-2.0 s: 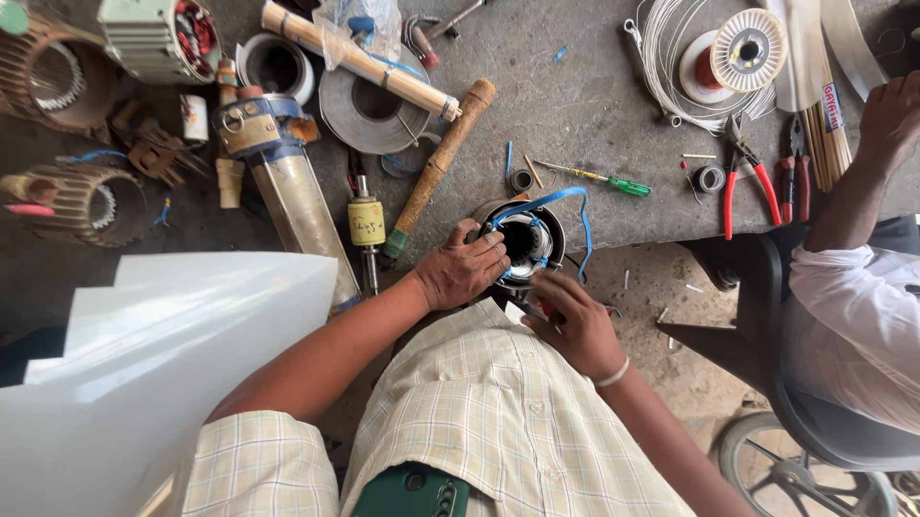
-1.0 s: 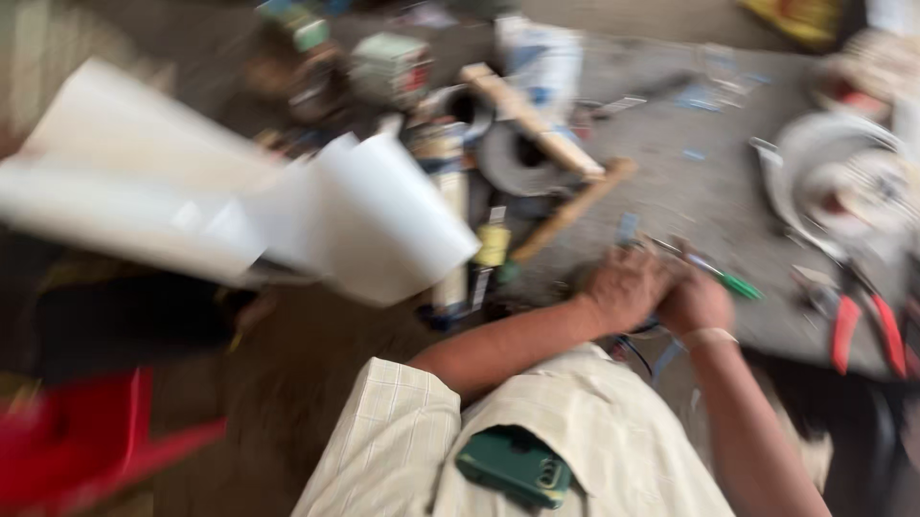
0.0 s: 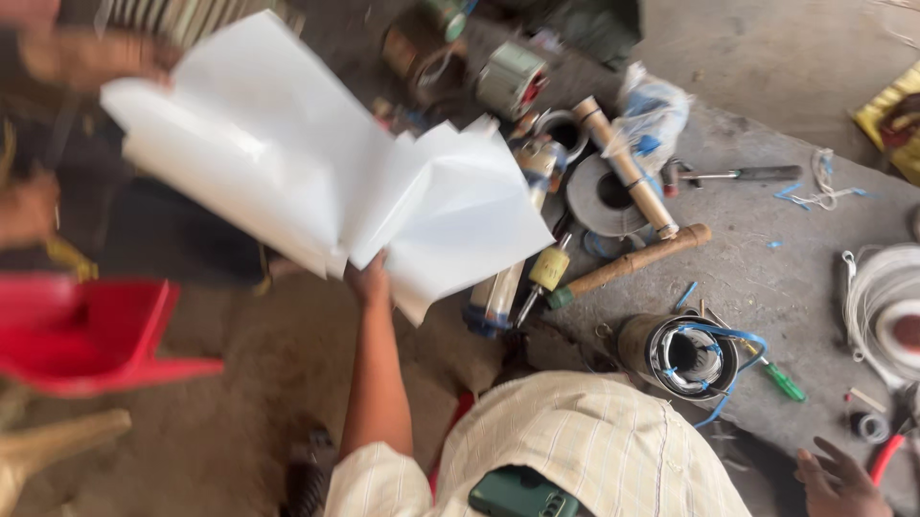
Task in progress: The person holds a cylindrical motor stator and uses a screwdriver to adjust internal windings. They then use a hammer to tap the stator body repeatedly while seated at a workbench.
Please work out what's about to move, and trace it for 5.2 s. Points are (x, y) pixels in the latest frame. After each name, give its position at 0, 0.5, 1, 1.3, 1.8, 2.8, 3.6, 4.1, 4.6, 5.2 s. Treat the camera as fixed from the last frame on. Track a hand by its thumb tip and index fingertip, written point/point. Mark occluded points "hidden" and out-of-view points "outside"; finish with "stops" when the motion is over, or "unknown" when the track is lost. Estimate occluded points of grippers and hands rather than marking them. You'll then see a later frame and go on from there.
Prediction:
large white plastic sheet: (345, 180) (374, 157) hidden hidden hidden hidden hidden hidden hidden hidden
left hand: (381, 244)/(371, 237) (332, 217)/(304, 224) (641, 330)/(635, 276) (682, 346)/(694, 302) (657, 347)/(675, 337) (598, 326)/(610, 307) (638, 358)/(641, 360) (636, 371)/(632, 362) (625, 373)/(621, 371) (647, 364)/(646, 363)
right hand: (800, 441)/(815, 431) (764, 501)/(785, 490) (746, 400)/(795, 372) (694, 355)/(755, 317) (721, 389)/(723, 367) (728, 482)/(734, 475) (656, 385)/(658, 389) (645, 391)/(646, 398) (647, 399)/(646, 399) (679, 403)/(672, 387)

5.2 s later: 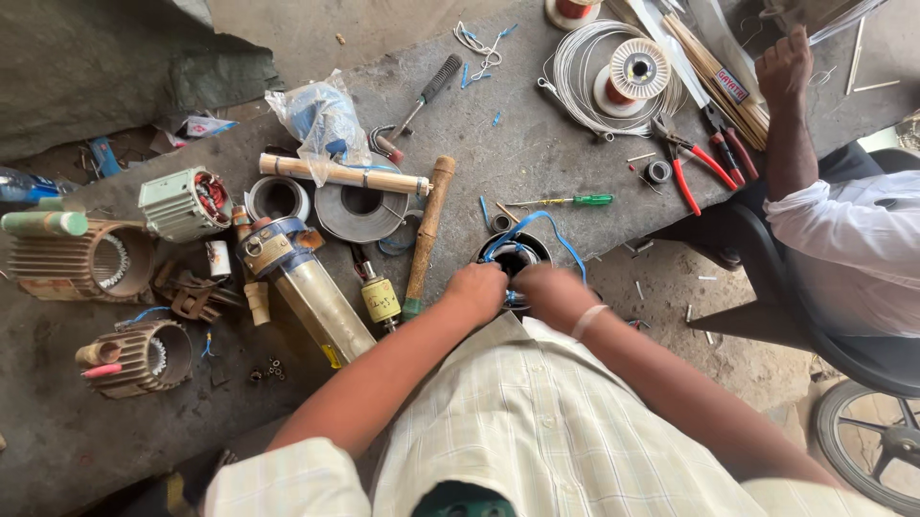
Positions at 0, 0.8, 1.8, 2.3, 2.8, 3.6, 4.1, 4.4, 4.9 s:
left hand: (499, 288)/(500, 286) (510, 236)/(509, 230) (537, 477)/(557, 452) unknown
right hand: (540, 292)/(527, 285) (520, 259)/(533, 243) (666, 297)/(665, 293) (669, 299)/(671, 294) (653, 304)/(653, 298) (663, 317)/(662, 312) (668, 313)/(668, 310) (672, 315)/(673, 311) (563, 297)/(555, 277)

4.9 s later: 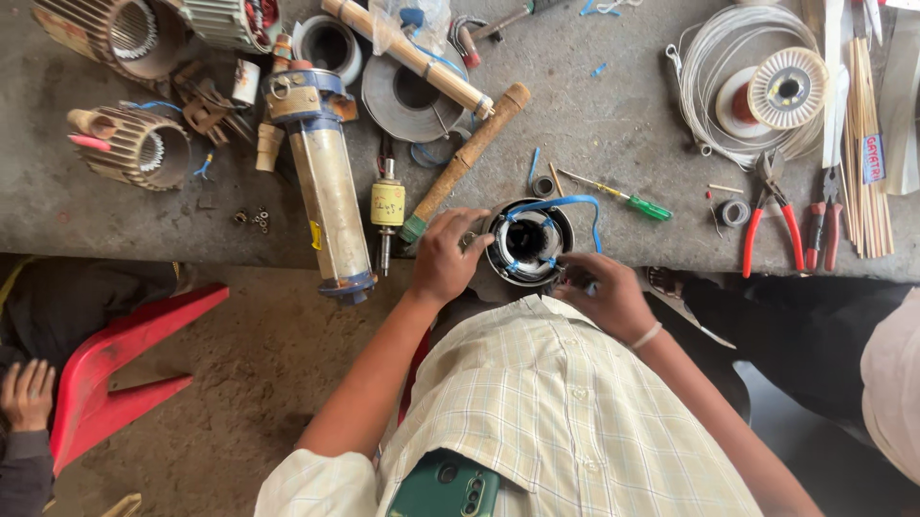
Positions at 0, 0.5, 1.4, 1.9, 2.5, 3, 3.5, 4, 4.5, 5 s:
heavy metal hammer: hidden hidden hidden hidden hidden hidden hidden hidden (133, 429) (249, 404)
left hand: (494, 239)/(486, 211) (492, 214)/(504, 201) (502, 212)/(510, 199) (512, 218)/(516, 217) (512, 219)/(510, 215) (491, 230)/(496, 202) (421, 246)/(423, 228) (362, 279)/(384, 264) (288, 354)/(314, 332) (321, 317)/(310, 312)
right hand: (564, 293)/(568, 269) (564, 271)/(563, 258) (563, 205)/(572, 202) (568, 213)/(573, 209) (561, 214)/(566, 209) (557, 222)/(571, 210) (641, 205)/(591, 230) (692, 142)/(656, 131) (657, 154)/(633, 170) (701, 150)/(677, 158)

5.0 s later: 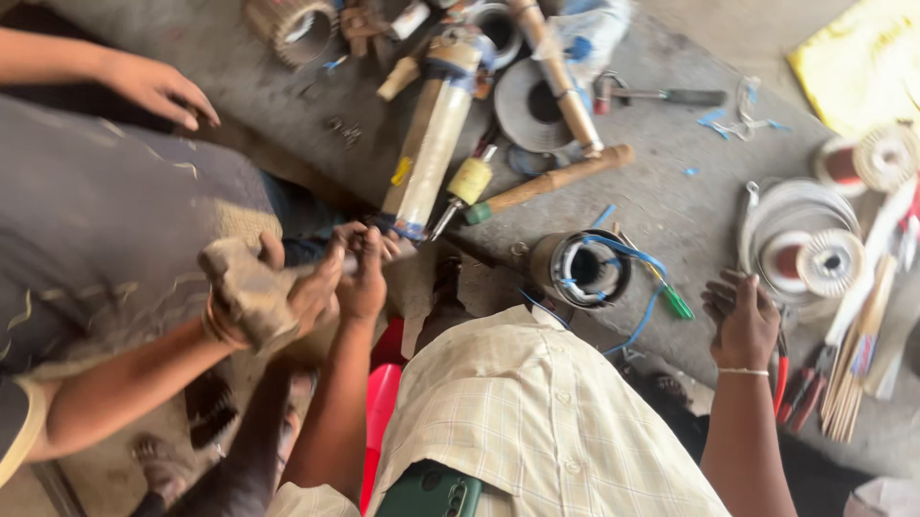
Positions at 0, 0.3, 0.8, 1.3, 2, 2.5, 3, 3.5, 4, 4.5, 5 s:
cylindrical motor stator with blue wires: (581, 269) (581, 269) (581, 269) (592, 287) stops
heavy metal hammer: (273, 280) (387, 229) outside (603, 352) (591, 343) (587, 353) (587, 349) (637, 296) (633, 239) (629, 236) (635, 226)
left hand: (383, 239)/(374, 231) (481, 251)/(480, 245) (617, 261)/(637, 238) (563, 280)/(593, 239) (566, 280)/(593, 238) (567, 279)/(595, 238) (567, 280)/(595, 239) (568, 279)/(596, 236) (571, 274)/(596, 234) stops
right hand: (753, 276)/(727, 274) (689, 274)/(673, 256) (787, 353)/(784, 350) (582, 381)/(599, 378) (571, 370)/(589, 369) (565, 382)/(585, 385) (565, 379)/(586, 379) (618, 339)/(633, 334) (630, 286)/(658, 260) (623, 281)/(654, 255) (623, 274)/(651, 248)

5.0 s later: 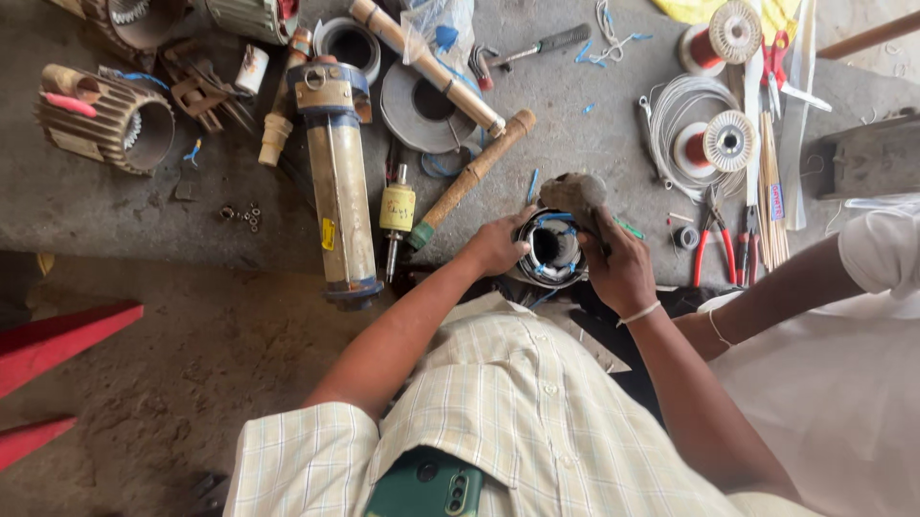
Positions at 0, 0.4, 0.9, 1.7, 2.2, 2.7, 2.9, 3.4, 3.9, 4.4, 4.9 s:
heavy metal hammer: (582, 201) (565, 230) (542, 245) (537, 259) (541, 258) (567, 247) (637, 243) (622, 264) (634, 260) (627, 260) (627, 247)
left hand: (530, 247)/(535, 201) (546, 296)/(509, 221) (549, 290)/(507, 228) (547, 289)/(504, 226) (544, 287)/(507, 228) (504, 264)/(494, 227) (515, 219)/(509, 202) (540, 219)/(547, 206) (539, 220)/(546, 206) (540, 221)/(548, 207) (540, 220)/(530, 196)
right hand: (578, 235)/(591, 202) (575, 254)/(577, 233) (567, 268)/(554, 236) (563, 272)/(545, 245) (561, 273)/(547, 242) (589, 271)/(579, 241) (641, 272)/(647, 238) (630, 293)/(633, 270) (636, 291)/(639, 264) (629, 288)/(630, 271) (625, 275)/(629, 251)

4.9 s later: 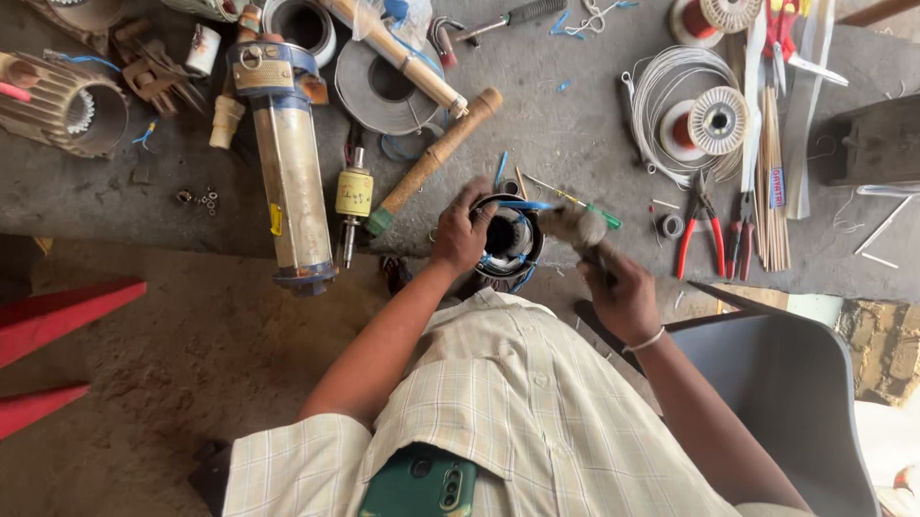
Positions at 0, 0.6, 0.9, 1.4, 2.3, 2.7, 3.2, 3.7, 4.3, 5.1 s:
heavy metal hammer: (585, 234) (521, 187) (523, 182) (569, 227) (546, 305) (542, 308) (529, 305) (528, 305) (547, 307) (536, 304)
right hand: (582, 264)/(588, 238) (533, 224)/(533, 188) (535, 217)/(539, 180) (573, 264)/(577, 238) (529, 332)/(544, 306) (530, 335)/(541, 318) (526, 332)/(542, 310) (519, 330)/(538, 305) (534, 341)/(550, 320) (524, 333)/(547, 310)

